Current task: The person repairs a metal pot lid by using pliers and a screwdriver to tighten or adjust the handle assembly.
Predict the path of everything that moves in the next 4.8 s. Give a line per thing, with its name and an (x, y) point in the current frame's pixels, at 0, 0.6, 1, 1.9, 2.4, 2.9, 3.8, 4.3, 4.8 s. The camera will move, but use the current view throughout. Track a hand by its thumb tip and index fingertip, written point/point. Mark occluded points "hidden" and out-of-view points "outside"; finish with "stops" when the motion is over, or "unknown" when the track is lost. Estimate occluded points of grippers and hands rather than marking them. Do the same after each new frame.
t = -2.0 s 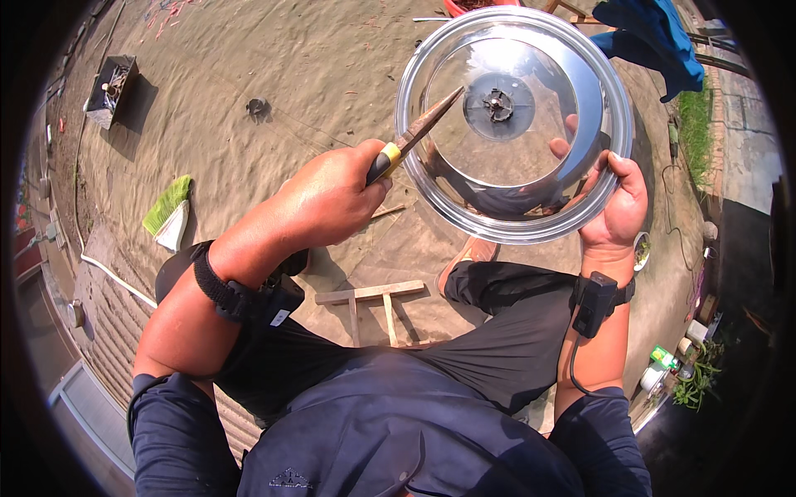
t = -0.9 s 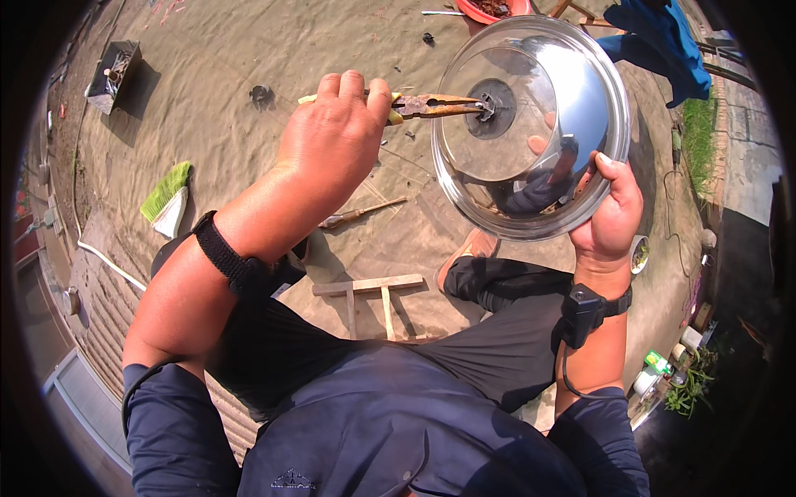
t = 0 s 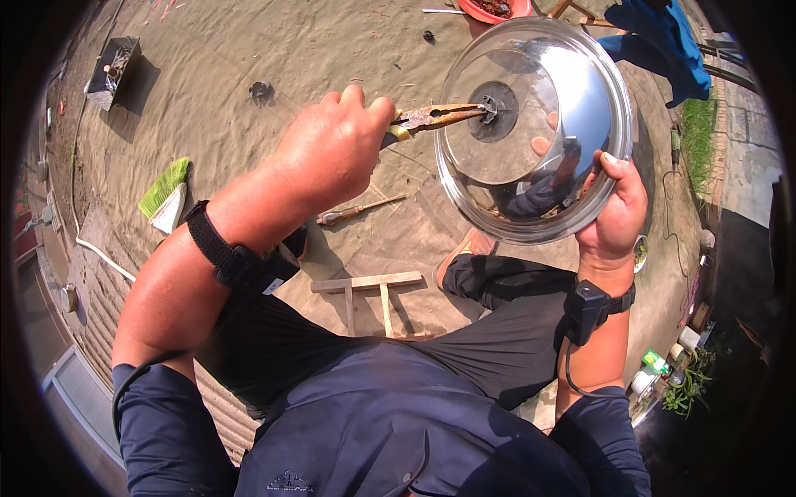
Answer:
steel and glass pot lid: (532, 128) (542, 121) (544, 120) (481, 87) (499, 129) (474, 132) (284, 53) (306, 54) (288, 118)
yellow-handled needle-nose pliers: (414, 121) (418, 133) (421, 141) (377, 120) (382, 171) (353, 182) (237, 127) (259, 133) (228, 214)
wooden-handled screwdriver: (358, 210) (358, 210) (358, 210) (358, 210) (358, 210) (358, 210) (358, 209) (413, 81) (387, 107)
left hand: (359, 137)/(371, 121) (362, 165)/(375, 144) (369, 178)/(378, 159) (350, 165)/(353, 150) (347, 212)/(353, 197) (323, 233)/(329, 213) (256, 159)/(256, 150) (269, 174)/(274, 157) (246, 234)/(255, 214)
right hand: (609, 153)/(574, 108) (620, 170)/(594, 108) (623, 180)/(596, 111) (572, 124)/(547, 123) (504, 92)/(505, 67) (507, 119)/(503, 110) (355, 215)/(355, 229) (424, 131)/(426, 133) (494, 220)/(473, 176)

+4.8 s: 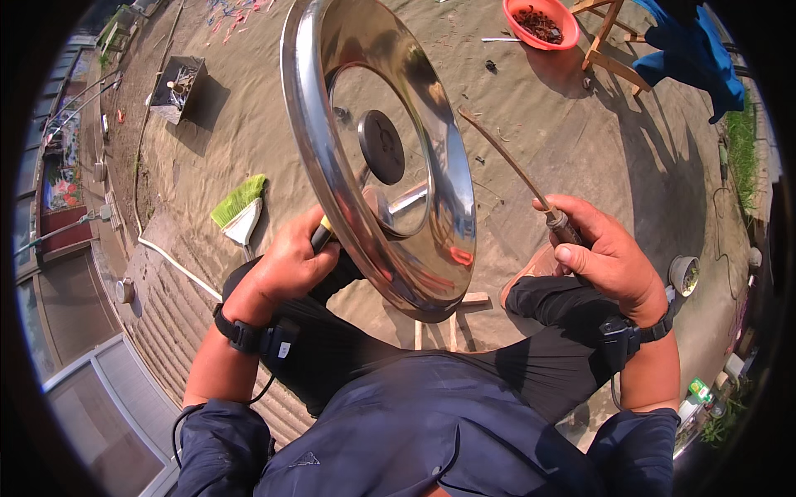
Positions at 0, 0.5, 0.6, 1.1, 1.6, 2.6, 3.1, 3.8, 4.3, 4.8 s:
steel and glass pot lid: (379, 149) (383, 205) (385, 210) (430, 233) (483, 278) (514, 330) (479, 311) (556, 210) (571, 186) (572, 173)
yellow-handled needle-nose pliers: (322, 231) (301, 276) (299, 275) (322, 253) (331, 261) (363, 253) (390, 263) (442, 198) (421, 166) (427, 175)
wooden-handled screwdriver: (537, 199) (512, 273) (509, 275) (521, 296) (547, 316) (524, 312) (515, 314) (529, 248) (529, 226) (570, 312)
left hand: (338, 249)/(348, 232) (324, 283)/(336, 257) (320, 279)/(333, 252) (301, 280)/(317, 254) (297, 280)/(317, 252) (317, 274)/(334, 240) (342, 271)/(357, 249) (417, 235)/(432, 205) (450, 190)/(442, 178) (458, 194)/(446, 175)
right hand: (559, 244)/(542, 206) (564, 321)/(537, 290) (564, 321)/(533, 297) (558, 326)/(517, 315) (558, 332)/(529, 329) (566, 304)/(538, 296) (549, 300)/(511, 301) (554, 263)/(508, 248) (566, 236)/(508, 249) (612, 226)/(577, 215)

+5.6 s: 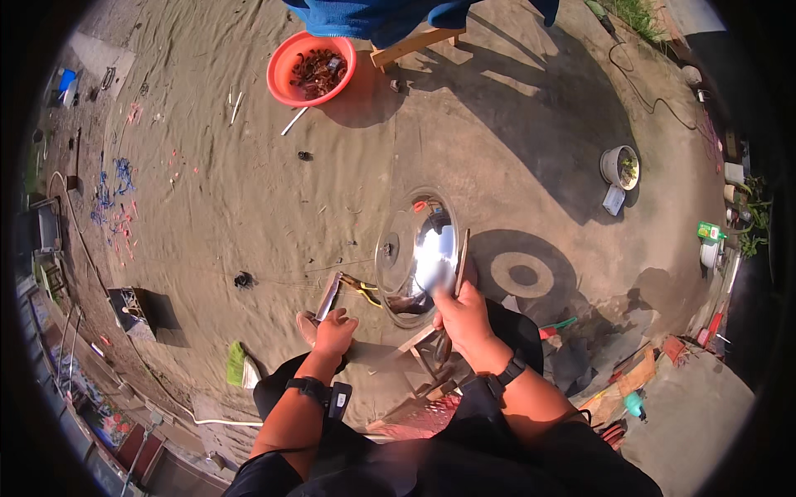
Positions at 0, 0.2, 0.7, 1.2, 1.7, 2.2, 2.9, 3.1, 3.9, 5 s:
steel and glass pot lid: (419, 257) (480, 246) (744, 189) hidden hidden hidden hidden hidden hidden hidden
wooden-handled screwdriver: (458, 286) (514, 286) (757, 263) hidden hidden hidden hidden hidden hidden hidden
left hand: (356, 315)/(341, 304) (330, 333)/(320, 318) (439, 268)/(398, 234) outside outside unknown
right hand: (436, 288)/(436, 286) (493, 290)/(493, 287) (754, 244)/(751, 234) unknown

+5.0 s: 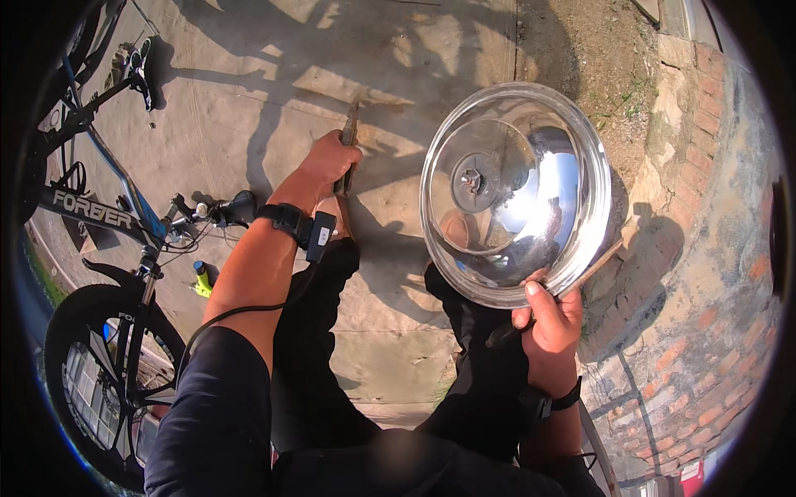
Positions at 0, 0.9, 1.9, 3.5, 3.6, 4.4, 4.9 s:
steel and glass pot lid: (516, 195) hidden outside (443, 467) (443, 467) (404, 487) (381, 487)
wooden-handled screwdriver: (566, 288) hidden outside (365, 492) (365, 492) (375, 485) (368, 489)
rusty combination pliers: (347, 147) outside outside (461, 473) (461, 473) (420, 489) (398, 488)
left hand: (358, 156)/(353, 149) outside outside (454, 473)/(454, 472) (454, 473)/(454, 472) (416, 489)/(414, 487) (396, 487)/(394, 486)

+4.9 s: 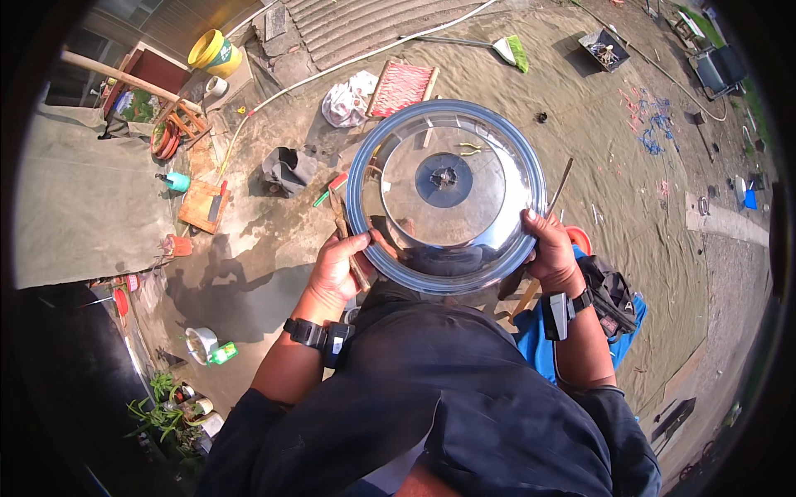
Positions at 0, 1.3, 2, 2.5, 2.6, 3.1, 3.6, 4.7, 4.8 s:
steel and glass pot lid: (445, 196) (562, 101) (534, 132) (528, 125) (528, 124) (525, 120) (525, 122) (538, 119) (538, 121)
wooden-handled screwdriver: (545, 217) (570, 120) (534, 146) (522, 135) (522, 134) stops
rusty combination pliers: (345, 234) (523, 72) (525, 112) (520, 111) stops
left hand: (365, 239)/(377, 233) (509, 62)/(524, 73) (521, 98)/(533, 107) (516, 99)/(531, 107) (516, 99)/(530, 107) (515, 101)/(518, 102) (513, 101)/(516, 102) (504, 100)/(510, 110) (503, 100)/(509, 110)
right hand: (530, 208)/(520, 216) (568, 110)/(564, 115) (529, 135)/(531, 138) (518, 125)/(523, 129) stops

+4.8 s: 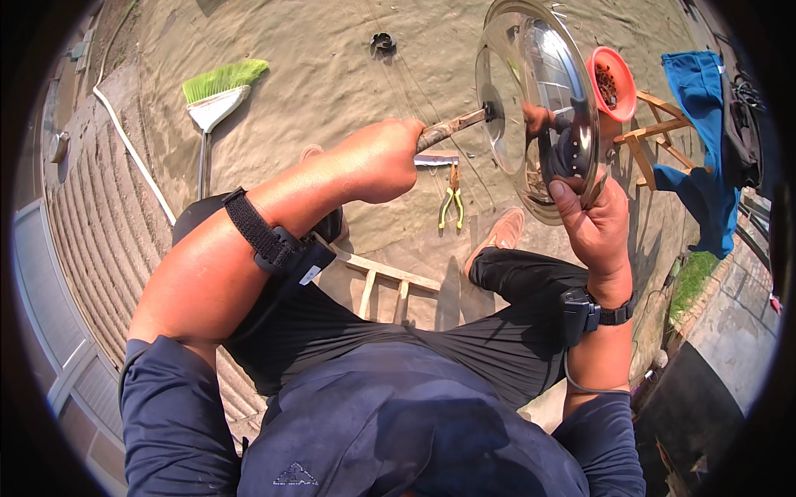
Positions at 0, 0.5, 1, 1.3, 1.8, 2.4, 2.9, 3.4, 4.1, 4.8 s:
steel and glass pot lid: (537, 109) (524, 127) (536, 128) (540, 128) (536, 135) (535, 145) (536, 139) (540, 118) (527, 133) (528, 135)
wooden-handled screwdriver: (597, 181) (590, 203) (609, 193) (614, 185) (608, 185) (603, 185) (609, 179) (608, 189) (601, 203) (601, 197)
rusty combination pliers: (445, 129) (439, 148) (441, 145) (446, 129) (438, 117) (443, 129) (443, 124) (447, 140) (439, 155) (441, 159)
left hand: (399, 162)/(417, 143) (388, 168)/(402, 159) (387, 163)/(406, 158) (393, 145)/(407, 126) (398, 122)/(417, 84) (407, 131)/(415, 112) (401, 129)/(408, 120) (393, 168)/(417, 155) (386, 175)/(409, 169) (386, 180)/(400, 174)
right hand: (557, 185)/(557, 174) (554, 205)/(560, 206) (566, 199)/(564, 187) (578, 179)/(573, 175) (571, 172)/(556, 158) (566, 176)/(557, 161) (574, 169)/(564, 139) (568, 186)/(569, 175) (559, 207)/(558, 202) (561, 203)/(566, 215)

